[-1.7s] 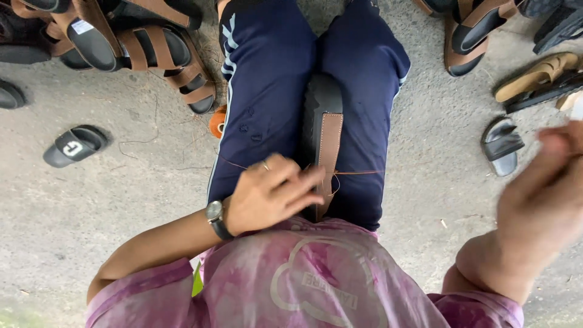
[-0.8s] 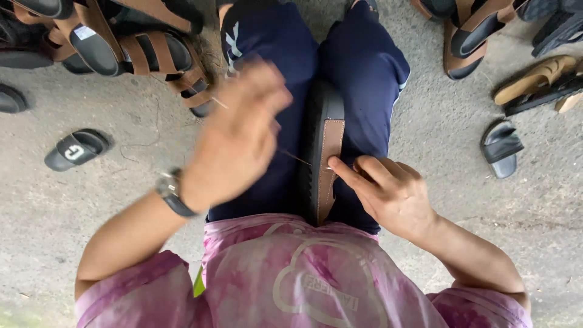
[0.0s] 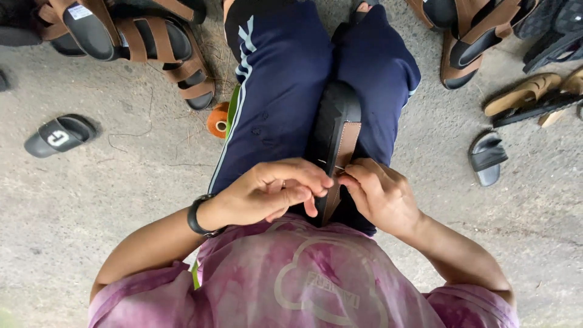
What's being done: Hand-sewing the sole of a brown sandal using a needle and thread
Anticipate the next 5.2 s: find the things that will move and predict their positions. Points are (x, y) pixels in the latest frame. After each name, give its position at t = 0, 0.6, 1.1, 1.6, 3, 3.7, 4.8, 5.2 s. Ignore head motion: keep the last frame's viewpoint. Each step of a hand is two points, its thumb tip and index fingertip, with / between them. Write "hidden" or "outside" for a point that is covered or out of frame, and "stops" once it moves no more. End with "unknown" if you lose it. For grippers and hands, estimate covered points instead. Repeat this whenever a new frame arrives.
brown sandal with black sole: (336, 149) (336, 152) (335, 153) (338, 152) (348, 175) (341, 151) (335, 153) (341, 151)
sewing awl needle: (339, 168) (351, 193) (390, 170) (364, 180) (373, 200) (362, 167) (378, 172) (363, 172)
orange thread: (323, 168) (358, 176) (364, 175) (262, 165) (268, 132) (261, 131) (240, 168) (258, 161)
left hand: (313, 190)/(318, 196) (331, 182)/(340, 178) (350, 200)/(323, 193) (338, 193)/(335, 193) (344, 136)/(360, 152) (325, 176)/(325, 137) (326, 165)/(323, 156) (331, 185)/(338, 181)
right hand: (342, 178)/(347, 167) (372, 193)/(355, 184) (404, 177)/(419, 161) (381, 180)/(376, 183) (361, 192)/(353, 183) (374, 165)/(344, 157) (387, 167)/(359, 151) (378, 178)/(363, 171)

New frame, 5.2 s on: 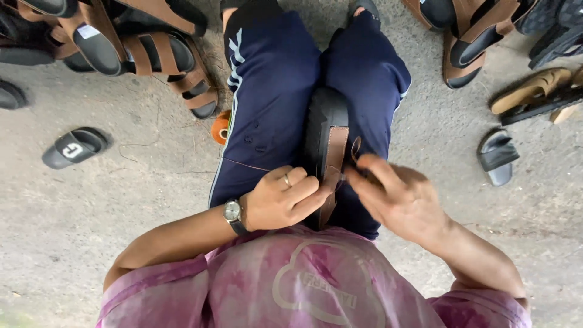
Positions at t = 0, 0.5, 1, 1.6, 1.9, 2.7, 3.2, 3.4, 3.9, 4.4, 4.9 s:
sewing awl needle: (355, 175) (349, 191) (349, 177) (357, 165) (337, 161) (334, 159) (335, 159) (353, 160) (348, 166) (357, 177) (363, 181)
orange thread: (251, 167) (242, 155) (303, 104) (251, 130) (309, 163) (234, 161) (312, 158) (315, 164) (259, 151) (358, 158) (313, 115)
left hand: (322, 188)/(329, 185) (317, 175)/(302, 181) (277, 33)/(286, 60) (321, 171)/(319, 136) (315, 174)/(296, 164) (297, 187)/(307, 186) (313, 166)/(299, 153) (315, 174)/(306, 154) (332, 183)/(331, 180) (327, 186)/(294, 171) (286, 30)/(279, 60)
right hand: (370, 180)/(354, 174) (346, 198)/(351, 166) (352, 172)/(342, 161) (378, 166)/(338, 150) (344, 166)/(341, 153) (352, 164)/(336, 155) (345, 165)/(339, 154) (359, 168)/(335, 155) (366, 179)/(355, 172) (357, 201)/(371, 149) (354, 170)/(344, 157)

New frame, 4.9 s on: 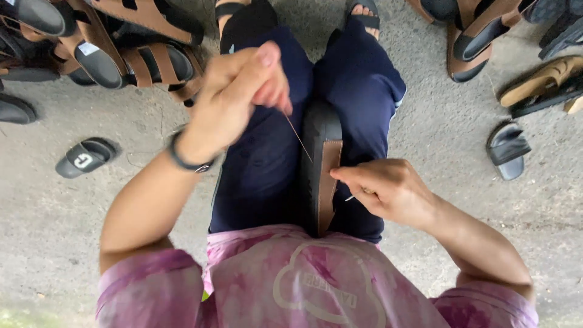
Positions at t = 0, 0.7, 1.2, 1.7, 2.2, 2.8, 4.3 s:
brown sandal with black sole: (321, 166) (325, 168) (325, 166) (320, 151) (322, 166) (322, 164) (321, 169)
sewing awl needle: (357, 194) (358, 170) (334, 166) (412, 182) (387, 181) (363, 180) (324, 163)
orange thread: (299, 137) (247, 139) (299, 178) (348, 175) (359, 171) (307, 125) (309, 160)
left hand: (267, 56)/(263, 84) (317, 177)/(315, 145) (301, 186)/(287, 187) (324, 170)/(334, 159) (328, 199)/(316, 179) (314, 52)/(317, 90) (301, 164)/(296, 153)
right hand: (349, 183)/(337, 170) (368, 169)/(334, 161) (339, 174)/(344, 163) (408, 179)/(360, 164) (561, 162)/(539, 165) (352, 177)/(337, 171) (337, 169)/(327, 156)

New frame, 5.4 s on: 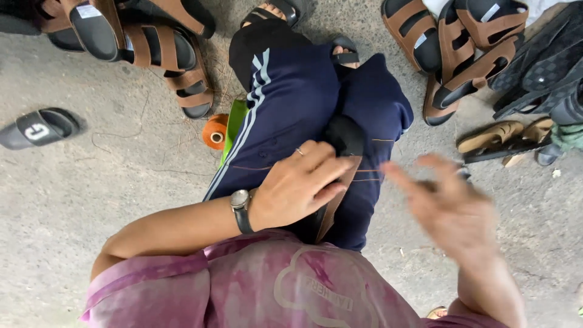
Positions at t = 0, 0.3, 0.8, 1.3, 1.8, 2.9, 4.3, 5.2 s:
sewing awl needle: (421, 185) (353, 180) (355, 198) (361, 183) (376, 173) (437, 182) (367, 167) (349, 161)
orange thread: (366, 171) (263, 166) (262, 159) (334, 122) (272, 132) (375, 171) (322, 140) (260, 130)
left hand: (343, 186)/(347, 169) (338, 194)/(344, 188) (337, 183)/(319, 185) (321, 42)/(305, 75) (333, 176)/(339, 147) (348, 175)/(358, 159) (267, 71)/(279, 53) (344, 180)/(345, 136)
right hand: (395, 189)/(373, 169) (375, 192)/(359, 185) (350, 209)/(365, 176) (363, 182)/(359, 167) (379, 170)/(356, 160) (414, 175)/(391, 159) (380, 168)/(363, 157) (355, 167)/(357, 160)

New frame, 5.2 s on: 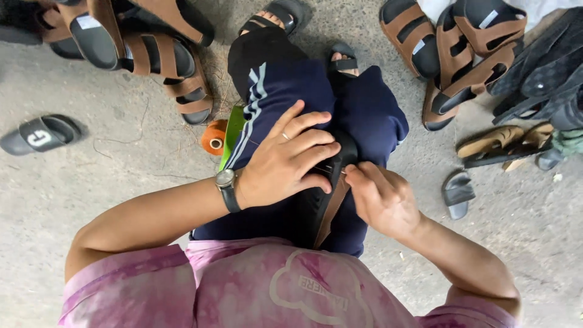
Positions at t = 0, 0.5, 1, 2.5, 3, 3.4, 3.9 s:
sewing awl needle: (343, 172) (365, 178) (343, 173) (385, 200) (370, 170) (369, 171) (350, 169)
orange thread: (255, 143) (252, 148) (238, 178) (354, 153) (327, 160) (266, 132) (251, 160)
left hand: (337, 192)/(338, 149) (329, 191)/(335, 148) (323, 205)/(322, 202) (384, 106)/(368, 139) (319, 160)/(331, 133) (333, 180)/(338, 154) (322, 196)/(316, 195)
right hand: (349, 178)/(351, 172) (368, 178)/(348, 169) (349, 186)/(351, 168) (365, 189)/(356, 182) (379, 174)/(356, 164) (392, 175)/(353, 164) (357, 176)/(354, 161)

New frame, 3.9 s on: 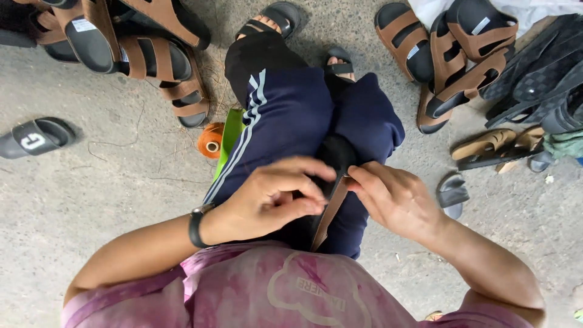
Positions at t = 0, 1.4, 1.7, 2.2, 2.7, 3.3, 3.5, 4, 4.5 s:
brown sandal with black sole: (332, 191) (337, 196) (337, 199) (335, 197) (335, 196) (330, 196) (333, 196) (343, 198) (342, 218)
sewing awl needle: (348, 177) (360, 202) (390, 204) (358, 184) (360, 185) (345, 180) (344, 178) (335, 215) (351, 184)
orange thread: (251, 169) (328, 175) (369, 182) (306, 149) (269, 142) (238, 179) (326, 181) (373, 200) (268, 187)
left hand: (321, 204)/(315, 203) (338, 204)/(311, 172) (388, 136)/(384, 166) (258, 69)/(257, 58) (334, 195)/(339, 163) (317, 191)/(332, 189) (320, 193)/(324, 175) (339, 201)/(345, 178) (335, 209)/(335, 189)
right hand: (355, 183)/(352, 169) (364, 192)/(363, 177) (365, 196)/(355, 184) (376, 185)/(357, 177) (379, 192)/(349, 177) (352, 187)/(351, 174) (352, 188)/(350, 173) (361, 226)/(342, 210) (358, 192)/(358, 185)

